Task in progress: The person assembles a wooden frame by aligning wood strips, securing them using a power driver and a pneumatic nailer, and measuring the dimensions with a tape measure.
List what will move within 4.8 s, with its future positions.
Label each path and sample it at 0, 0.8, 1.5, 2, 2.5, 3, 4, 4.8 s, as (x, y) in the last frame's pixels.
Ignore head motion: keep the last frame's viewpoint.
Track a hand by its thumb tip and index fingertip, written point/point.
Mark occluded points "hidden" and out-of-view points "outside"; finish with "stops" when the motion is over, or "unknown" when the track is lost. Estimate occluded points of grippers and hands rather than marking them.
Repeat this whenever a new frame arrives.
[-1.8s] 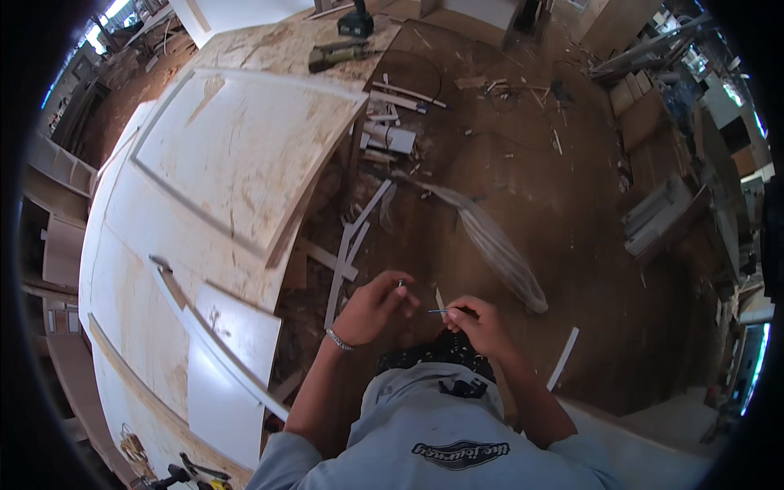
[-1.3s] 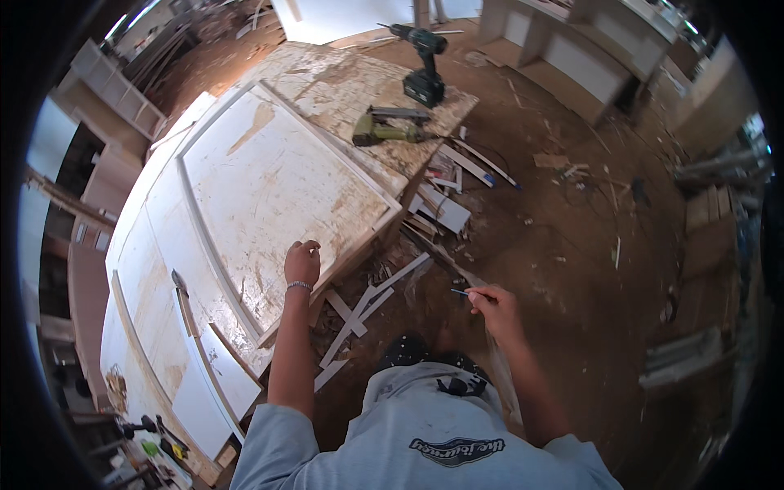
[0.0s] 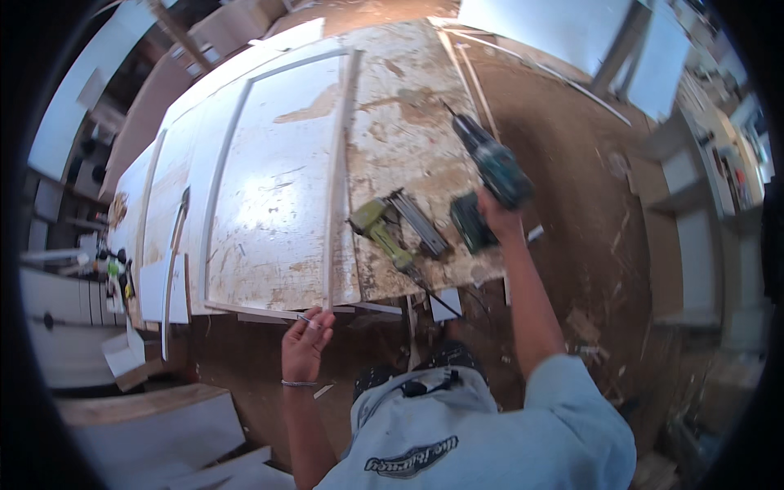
teal cordless drill: (492, 178) (440, 359) (440, 349) (439, 343) stops
rectangular wooden frame: (337, 171) (337, 171) (337, 171) (332, 238) stops
metal screw: (304, 318) (326, 325) (348, 320) (345, 317) (342, 319) stops
left hand: (312, 319)/(317, 309) (329, 321)/(335, 320) (348, 316)/(352, 315) (329, 316)/(343, 316) (320, 314)/(330, 311) stops
right hand: (478, 194)/(481, 193) (417, 383)/(408, 370) (427, 364)/(419, 363) (426, 359)/(418, 359) (424, 359)/(417, 358) (421, 358)/(418, 359) stops

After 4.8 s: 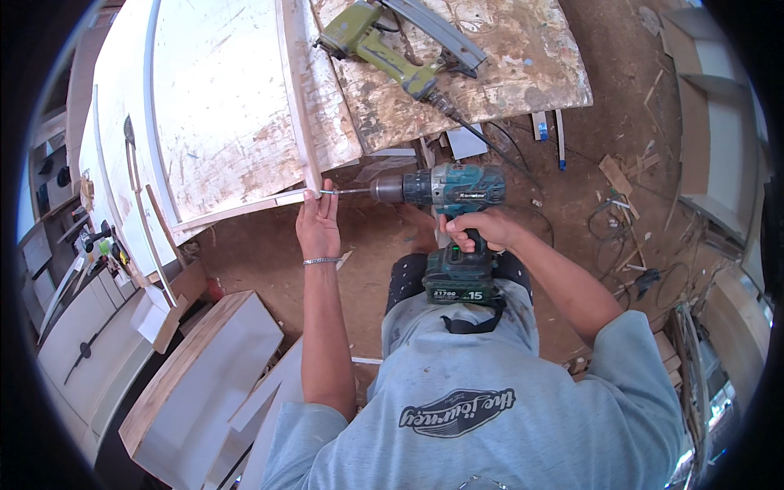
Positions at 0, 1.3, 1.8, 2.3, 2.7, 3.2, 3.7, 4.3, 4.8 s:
teal cordless drill: (463, 200) (456, 195) (447, 196) (445, 202) (441, 202) (436, 202) (431, 202) stops
rectangular wooden frame: (292, 92) (288, 89) (286, 103) stops
left hand: (304, 194)/(315, 185) (306, 190)/(316, 184) (260, 190)/(270, 195) stops
right hand: (450, 227)/(446, 229) (444, 220)/(437, 222) (438, 224)/(426, 224) (432, 229)/(434, 232) (428, 230)/(428, 233) (422, 229)/(423, 232) (417, 230)/(420, 233) (413, 229)/(411, 233) (410, 230)/(410, 233)

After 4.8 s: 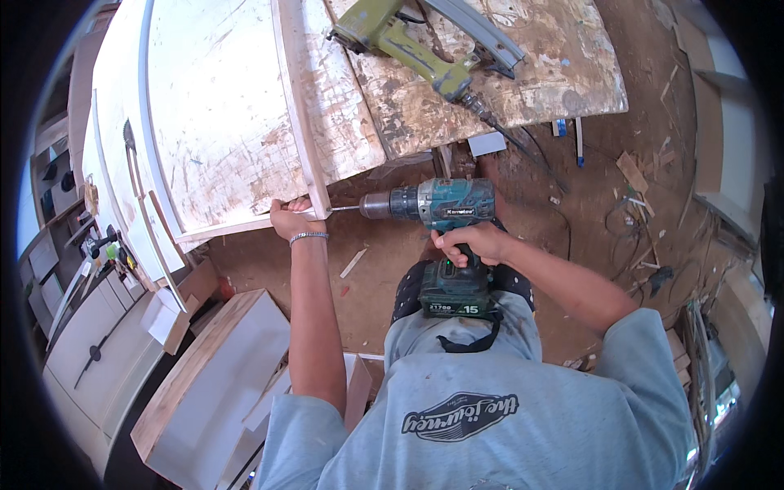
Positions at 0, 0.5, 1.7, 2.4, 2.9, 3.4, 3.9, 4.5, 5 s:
teal cordless drill: (454, 211) (451, 209) (495, 245) (529, 277) (475, 253) (564, 264) (454, 334) (414, 361) (331, 305)
rectangular wooden frame: (292, 104) (290, 105) (252, 91) (103, 232) (122, 411) (97, 212) (156, 65) (196, 52) (196, 52)
metal screw: (196, 163) (196, 163) (196, 163) (196, 163) (196, 163) (196, 163) (196, 163) (195, 196) (197, 234)
left hand: (274, 201)/(284, 205) (274, 200)/(283, 205) (290, 205)/(298, 206) (111, 273)/(97, 267) (106, 329)/(114, 326) (193, 291)/(201, 294) (191, 201)/(209, 200) (212, 151)/(212, 141) (210, 224)/(218, 209)
right hand: (438, 242)/(437, 244) (436, 241)/(435, 244) (472, 267)/(466, 246) (495, 287)/(500, 264) (452, 270)/(450, 250) (515, 262)/(521, 228) (416, 324)/(427, 295) (386, 347)/(397, 323) (326, 313)/(321, 297)

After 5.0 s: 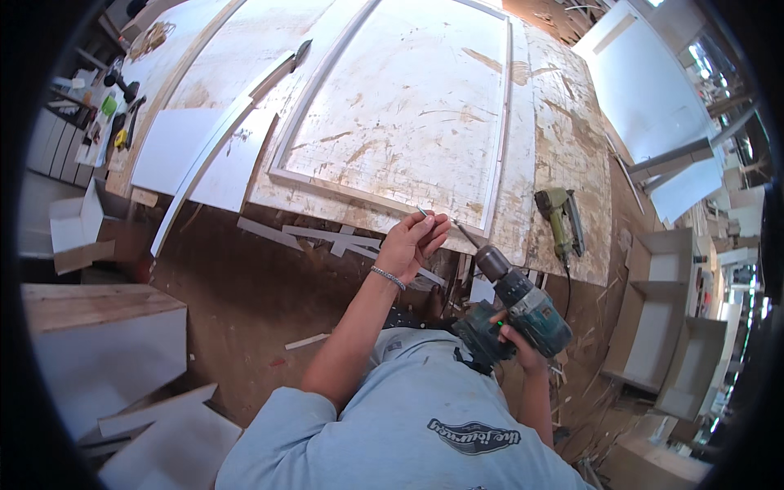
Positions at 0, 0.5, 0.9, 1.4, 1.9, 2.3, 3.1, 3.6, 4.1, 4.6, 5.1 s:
teal cordless drill: (527, 316) (524, 315) (541, 321) (554, 325) (539, 320) (529, 303) (529, 298) (523, 317) (533, 369) (456, 392) (462, 387)
rectangular wooden frame: (503, 122) (503, 122) (503, 122) (503, 122) (482, 178) (480, 180) (487, 183) (497, 190) (503, 182) stops
metal screw: (423, 212) (463, 242) (510, 248) (551, 242) (520, 258) (512, 251) (510, 248) hidden hidden hidden hidden
left hand: (427, 215)/(434, 213) (444, 240)/(447, 243) (484, 247)/(481, 247) (481, 244)/(477, 229) (434, 249)/(443, 238) (432, 252)/(440, 239) (432, 254)/(444, 243) (439, 251)/(453, 239) (430, 325)/(429, 320) (422, 301)/(420, 300) (421, 290)/(418, 292)
right hand: (503, 327)/(503, 316) (509, 334)/(506, 326) (530, 336)/(523, 328) (546, 335)/(535, 328) (534, 334)/(522, 329) (525, 317)/(514, 316) (523, 310)/(512, 313) (522, 332)/(510, 328) (516, 367)/(518, 360) (449, 380)/(449, 379) (456, 373)/(455, 372)

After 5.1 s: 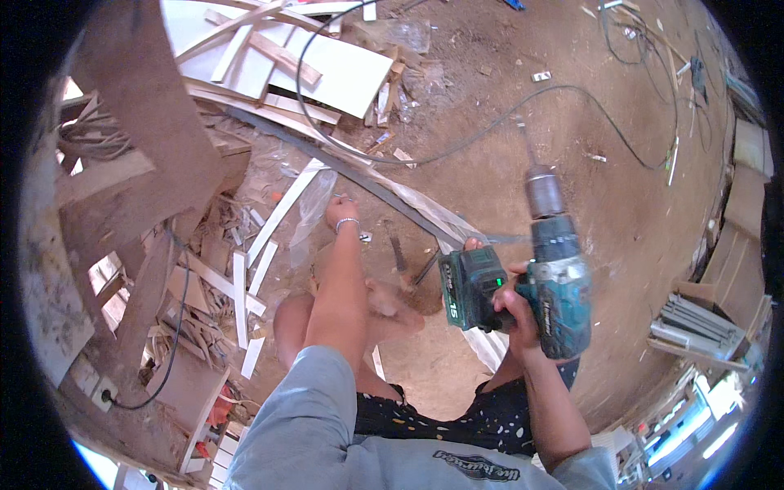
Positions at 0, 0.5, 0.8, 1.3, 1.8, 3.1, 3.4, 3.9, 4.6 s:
teal cordless drill: (554, 292) outside hidden hidden hidden hidden hidden hidden hidden
metal screw: hidden (152, 433) hidden hidden (68, 394) hidden hidden hidden hidden
left hand: (351, 191)/(356, 195) (151, 435)/(145, 419) unknown
right hand: (505, 291)/(508, 272) outside unknown

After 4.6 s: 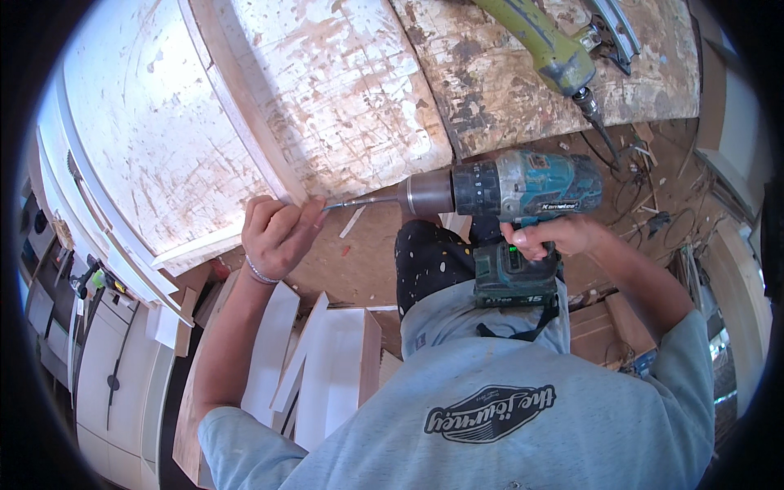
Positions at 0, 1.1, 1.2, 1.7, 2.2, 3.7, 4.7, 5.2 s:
teal cordless drill: (532, 196) (527, 197) (528, 197) (524, 197) (516, 194) (504, 203) (490, 211) (484, 211)
rectangular wooden frame: (229, 100) (238, 123) (239, 123) (241, 120) (237, 114) (240, 140) (235, 133) (237, 133)
metal screw: (334, 205) (334, 208) (335, 209) (333, 208) (325, 210) (322, 217) (318, 222) hidden
left hand: (315, 213)/(320, 201) (315, 214)/(319, 207) (315, 213)/(318, 207) (315, 214)/(318, 204) (316, 215)/(310, 200) (282, 233)/(285, 214) stops
right hand: (514, 241)/(514, 243) (519, 241)/(517, 244) (517, 241)/(512, 243) (514, 242)/(511, 244) (507, 240)/(493, 239) (490, 246)/(493, 245) (474, 254)/(470, 250) (469, 254)/(465, 251)

